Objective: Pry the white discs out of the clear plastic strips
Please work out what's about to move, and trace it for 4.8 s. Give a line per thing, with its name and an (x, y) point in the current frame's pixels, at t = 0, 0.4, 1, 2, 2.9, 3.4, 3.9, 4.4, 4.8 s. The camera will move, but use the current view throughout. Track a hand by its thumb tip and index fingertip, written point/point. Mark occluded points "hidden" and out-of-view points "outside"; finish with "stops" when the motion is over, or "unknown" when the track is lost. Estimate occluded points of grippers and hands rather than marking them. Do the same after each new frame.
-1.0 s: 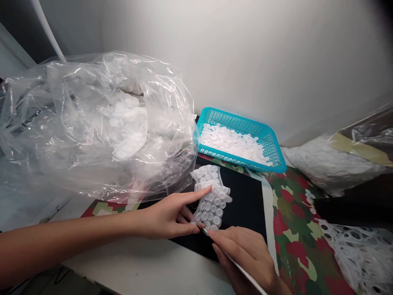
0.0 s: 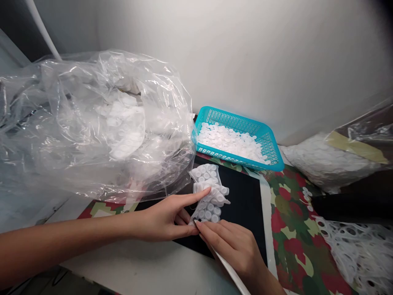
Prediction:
clear plastic strip of white discs: (209, 195) (208, 197) (208, 195) (210, 189) stops
long white prying tool: (227, 265) (248, 263) (238, 263) (248, 258) (241, 256) (230, 258) (237, 255) (255, 261) (255, 260)
left hand: (198, 231)/(210, 188) (199, 229)/(206, 186) (200, 233)/(208, 188) (194, 208)/(205, 175) (198, 213)/(200, 170) (198, 217)/(204, 174) (195, 211)/(208, 186) (199, 205)/(202, 196) (200, 214)/(208, 207)
right hand: (206, 237)/(198, 225) (225, 242)/(213, 231) (215, 234)/(205, 224) (225, 235)/(214, 225) (216, 232)/(208, 222) (209, 228)/(202, 217) (215, 228)/(206, 217) (236, 241)/(225, 230) (234, 238)/(224, 227)

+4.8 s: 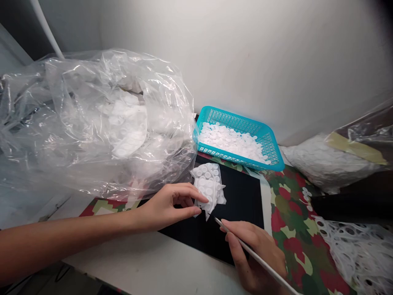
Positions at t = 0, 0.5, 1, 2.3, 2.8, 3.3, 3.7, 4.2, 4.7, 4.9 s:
clear plastic strip of white discs: (208, 188) (208, 189) (209, 189) (208, 191) (209, 191) (208, 189) (208, 188) (213, 224) (205, 252) (201, 265)
long white prying tool: (255, 256) (240, 257) (236, 258) (239, 264) (249, 263) (240, 258) (275, 256) (298, 243) (281, 231) (273, 222)
left hand: (201, 212)/(209, 205) (201, 216)/(210, 208) (201, 216)/(210, 208) (200, 222)/(215, 211) (199, 217)/(213, 203) (198, 221)/(216, 209) (196, 222)/(213, 209) outside/(205, 264) unknown
right hand: (235, 236)/(226, 224) (221, 232)/(213, 223) (218, 232)/(209, 221) (221, 241)/(211, 229) (226, 236)/(217, 226) (215, 232)/(206, 223) (243, 231)/(234, 218) (257, 213)/(249, 205) (246, 210)/(239, 202) (244, 207)/(236, 199)

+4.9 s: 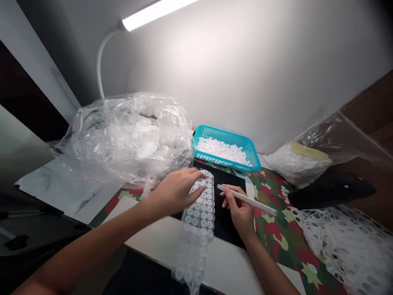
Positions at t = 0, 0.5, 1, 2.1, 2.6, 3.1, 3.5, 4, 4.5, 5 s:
clear plastic strip of white discs: (197, 224) (197, 216) (200, 204) (201, 196) (202, 197) stops
long white prying tool: (247, 199) (248, 197) (239, 196) (225, 196) (226, 196) (228, 197) (226, 194) (226, 194) (226, 193) (226, 197)
left hand: (205, 188)/(205, 182) (213, 173)/(212, 168) (209, 169)/(213, 166) (208, 167)/(211, 167) (210, 167)/(211, 166) (210, 168)/(214, 171) (211, 169)/(212, 168) (211, 168)/(212, 165) stops
right hand: (227, 190)/(223, 187) (231, 189)/(227, 187) (225, 187)/(217, 182) (217, 183)/(209, 176) (217, 184)/(210, 176) (220, 185)/(213, 177) (221, 183)/(212, 176) (221, 182)/(212, 175) (220, 181)/(211, 175) (217, 184)/(211, 179)

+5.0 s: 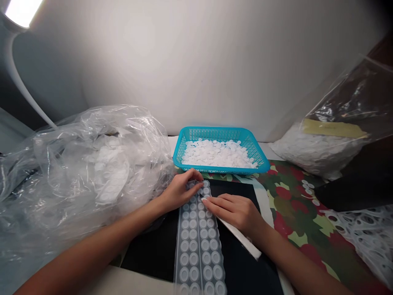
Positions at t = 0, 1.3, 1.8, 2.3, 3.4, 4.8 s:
long white prying tool: (232, 229) (235, 234) (232, 225) (239, 244) (230, 238) (238, 234)
left hand: (202, 184)/(202, 183) (201, 181)/(200, 179) (208, 192)/(207, 189) (202, 181)/(200, 179) (211, 197)/(210, 193) (203, 183)/(201, 182)

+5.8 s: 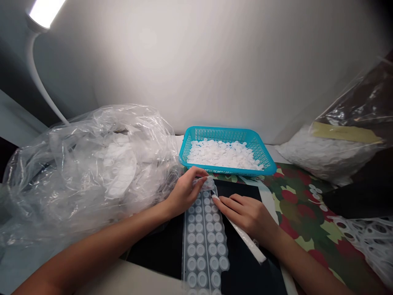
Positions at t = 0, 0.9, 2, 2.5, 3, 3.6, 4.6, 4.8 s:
long white prying tool: (239, 230) (245, 241) (242, 234) (249, 238) (247, 239) (251, 243) (241, 240) (243, 242)
left hand: (205, 179)/(207, 177) (207, 182)/(206, 176) (208, 201)/(215, 199) (199, 190)/(209, 186) (198, 191)/(208, 187) (201, 190)/(208, 186) (207, 200)/(213, 196) (207, 196)/(212, 192)
right hand: (226, 206)/(215, 200) (224, 217)/(215, 209) (221, 209)/(217, 210) (226, 215)/(216, 207) (228, 215)/(218, 209) (229, 216)/(218, 207) (221, 215)/(212, 210) (223, 217)/(213, 211)

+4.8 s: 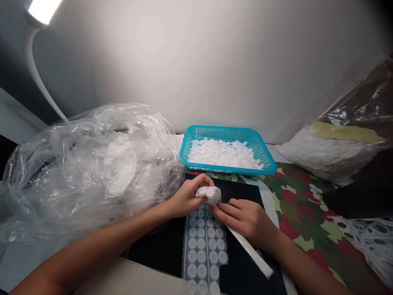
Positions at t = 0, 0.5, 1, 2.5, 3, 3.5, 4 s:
long white prying tool: (243, 241) (259, 251) (251, 252) (256, 249) (245, 250) (243, 250) (241, 244)
left hand: (207, 195)/(212, 191) (207, 184)/(208, 184) (208, 183)/(207, 184) (206, 177)/(203, 183) (215, 193)/(210, 186) (215, 198)/(214, 186) (212, 200)/(218, 190)
right hand: (223, 216)/(213, 209) (229, 219)/(220, 214) (228, 221)/(217, 214) (225, 222)/(219, 214) (219, 227)/(213, 220) (219, 226)/(212, 220) (218, 221)/(210, 214)

